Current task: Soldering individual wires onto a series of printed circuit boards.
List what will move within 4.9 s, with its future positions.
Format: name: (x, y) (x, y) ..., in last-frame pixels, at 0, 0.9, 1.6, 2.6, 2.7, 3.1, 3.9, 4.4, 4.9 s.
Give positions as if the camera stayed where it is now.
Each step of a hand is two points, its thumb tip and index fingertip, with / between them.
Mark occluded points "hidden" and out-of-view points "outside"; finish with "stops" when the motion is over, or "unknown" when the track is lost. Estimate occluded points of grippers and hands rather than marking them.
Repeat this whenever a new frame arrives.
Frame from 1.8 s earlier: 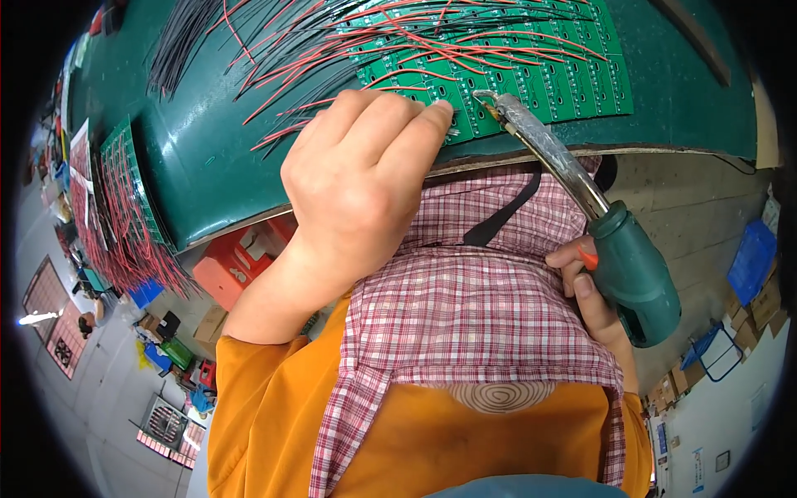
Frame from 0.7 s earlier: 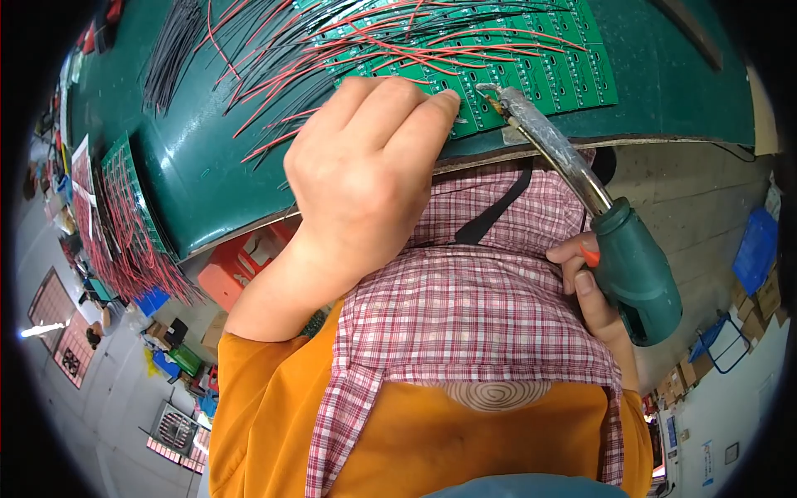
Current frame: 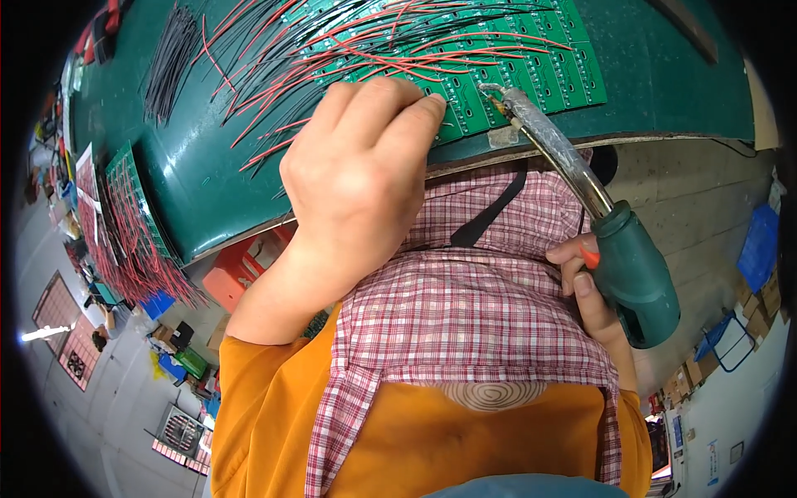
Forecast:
left hand: (417, 128)/(432, 104) (432, 123)/(447, 97) (434, 119)/(453, 95) (433, 104)/(463, 90) (447, 99)/(475, 87) (453, 102)/(480, 87) (471, 87)/(502, 79) (468, 89)/(501, 80) (493, 78)/(523, 73)
right hand: (567, 276)/(559, 250) (568, 272)/(560, 249) (565, 270)/(558, 242) (575, 265)/(567, 241) (572, 265)/(563, 244) (572, 256)/(559, 244) (574, 263)/(566, 243) (583, 264)/(577, 245) (581, 266)/(582, 265)

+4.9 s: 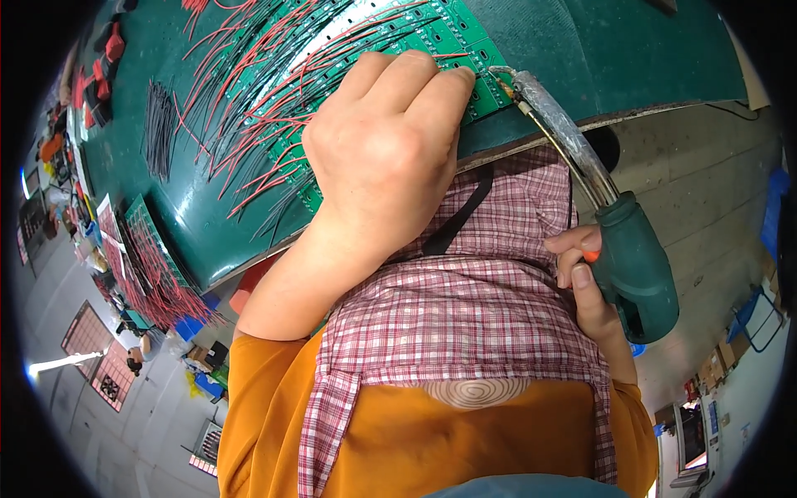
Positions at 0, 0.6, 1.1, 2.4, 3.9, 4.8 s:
green soldering gun: (624, 233) (653, 222) (679, 161) (709, 124) (697, 122) (686, 102)
green circuit board panel with red and black wires: (371, 71) (371, 71) (371, 71) (61, 275) (137, 251) (137, 251)
left hand: (437, 89)/(464, 78) (444, 87)/(474, 74) (325, 124)/(321, 109) (93, 296)/(84, 293) (174, 9)/(150, 12) outside
right hand: (570, 272)/(570, 272) (596, 259)/(601, 223) (623, 200)/(621, 158) (672, 163)/(658, 111) (659, 175)/(653, 126) (645, 160)/(642, 113)

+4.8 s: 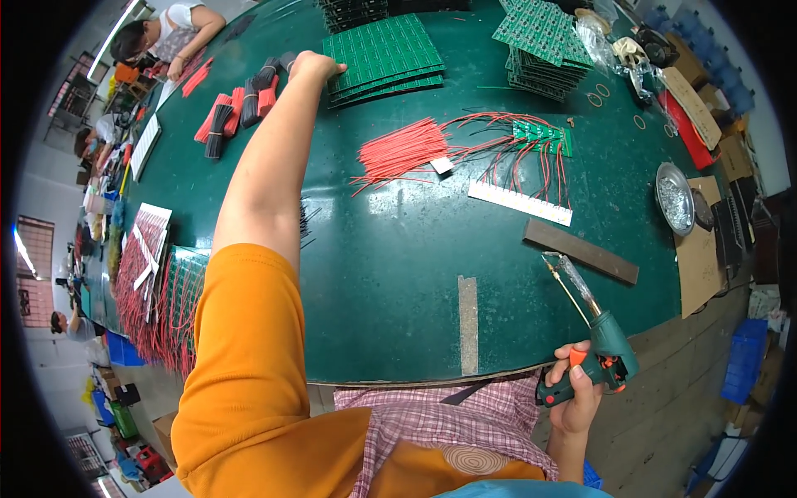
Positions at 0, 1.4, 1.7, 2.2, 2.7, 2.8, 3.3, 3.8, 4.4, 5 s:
green soldering gun: (606, 337) (619, 311) (615, 294) (616, 288) (617, 302) (612, 306) (621, 325) (645, 307) (649, 287) (652, 257)
green circuit board panel: (382, 51) (468, 300) (471, 302) (461, 299) (461, 299) (461, 299) (461, 299) (472, 295) (461, 314) (461, 314)
small bunch of red wires: hidden hidden hidden hidden hidden hidden hidden (394, 274) (371, 303) (353, 326)
left hand: (345, 69)/(315, 70) (465, 367)/(483, 312) (459, 302)/(471, 265) (412, 119)/(411, 119) (402, 110)/(399, 110) (406, 104)/(404, 102) (414, 121)/(405, 125) (412, 267)/(408, 276) (383, 294)/(391, 300) (353, 313)/(364, 311)
right hand: (576, 369)/(581, 345) (591, 348)/(589, 317) (589, 333)/(585, 304) (595, 329)/(589, 300) (595, 342)/(590, 313) (589, 344)/(583, 315) (597, 364)/(594, 337) (617, 334)/(609, 298) (621, 320)/(612, 291) (639, 304)/(631, 271)

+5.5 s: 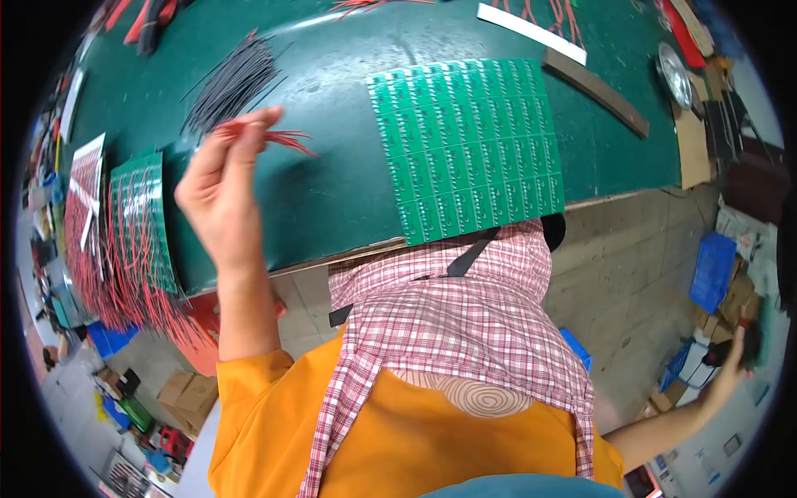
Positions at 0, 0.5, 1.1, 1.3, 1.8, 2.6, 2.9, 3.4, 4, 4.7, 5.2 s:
green soldering gun: (748, 341) (727, 229) (523, 163) (553, 133) (597, 150) (577, 133) (586, 163) (540, 196) (557, 177) (546, 190) (546, 193)
green circuit board panel: (471, 146) (471, 146) (471, 146) (471, 146) (471, 167) stops
small bunch of red wires: (261, 134) (301, 136) (439, 250) (411, 244) (252, 146) (331, 123) (359, 133) (370, 121) (371, 119) (389, 113) (391, 111)
left hand: (244, 127)/(252, 112) (294, 125)/(300, 113) (458, 211)/(473, 227) (407, 186)/(428, 198) (246, 140)/(249, 128) (354, 131)/(373, 113) (336, 137)/(353, 117) (339, 136)/(353, 116) (341, 134)/(357, 116) (357, 128)/(373, 111) (363, 126)/(375, 109)
right hand: (742, 333)/(747, 321) (705, 261)/(701, 218) (527, 240)/(508, 194) (543, 220)/(515, 174) (590, 223)/(570, 186) (552, 197)/(537, 168) (544, 224)/(533, 192) (501, 251)/(497, 222) (515, 232)/(513, 205) (512, 244)/(511, 214) (515, 241)/(515, 215)

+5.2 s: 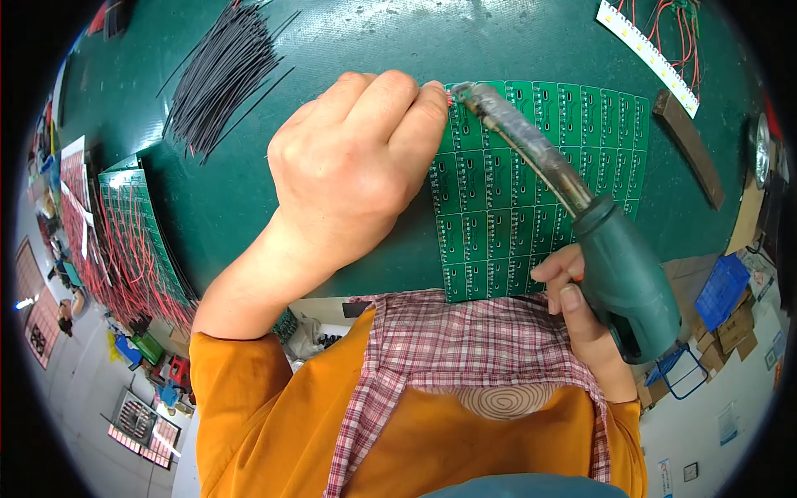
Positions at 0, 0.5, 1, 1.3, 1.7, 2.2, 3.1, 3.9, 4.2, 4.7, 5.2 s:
green soldering gun: (608, 242) (631, 244) (631, 243) (640, 248) (628, 254) (625, 252) (633, 256) (642, 260) (636, 260) (660, 256) (646, 260)
small bunch of red wires: (447, 100) (471, 101) (471, 98) (471, 100) (492, 108) (497, 111) (517, 110) (534, 111) (537, 110) (529, 60) (547, 109)
left hand: (407, 114)/(426, 94) (420, 109)/(449, 93) (439, 111)/(452, 101) (423, 104)/(460, 86) (444, 113)/(476, 98) (449, 116)/(478, 101) (469, 111)/(502, 98) (489, 108)/(524, 97) (496, 107)/(528, 98) (472, 65)/(530, 54) (513, 118)/(535, 106)
right hand: (561, 288)/(568, 251) (570, 300)/(571, 261) (570, 294)/(576, 251) (587, 295)/(594, 250) (582, 297)/(584, 264) (582, 295)/(584, 270) (585, 299)/(590, 269) (597, 301)/(603, 268) (592, 299)/(601, 269) (613, 294)/(617, 256) (605, 300)/(608, 265)

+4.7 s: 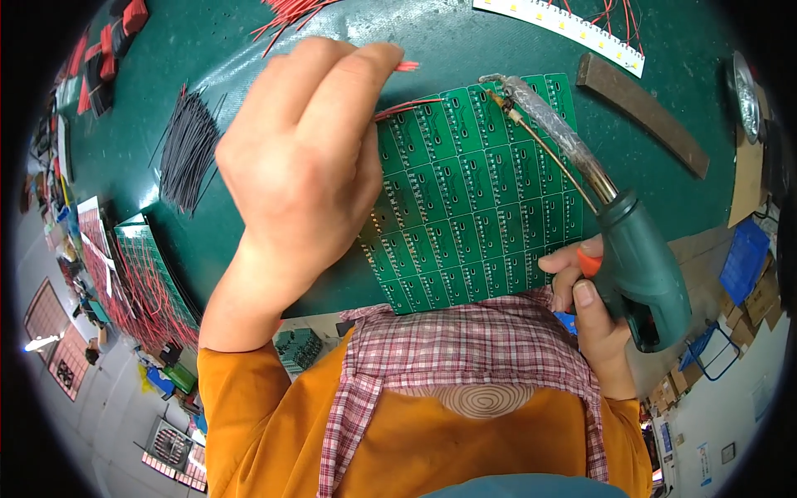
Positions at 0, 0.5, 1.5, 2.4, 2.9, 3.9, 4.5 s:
green soldering gun: (630, 234) (614, 242) (626, 261) (640, 260) (639, 258) (650, 251) (648, 250)
small bunch of red wires: (405, 66) (454, 105) (466, 113) (475, 109) (499, 105) (528, 83) (402, 88)
left hand: (354, 91)/(399, 60) (422, 124)/(436, 106) (412, 124)/(446, 109) (428, 126)/(450, 112) (446, 115)/(481, 103) (475, 85)/(505, 81) (481, 92)/(504, 84)
right hand: (575, 286)/(579, 242) (567, 294)/(569, 254) (565, 312)/(563, 278) (580, 314)/(587, 267) (581, 307)/(581, 273) (599, 297)/(603, 255) (592, 290)/(591, 263)

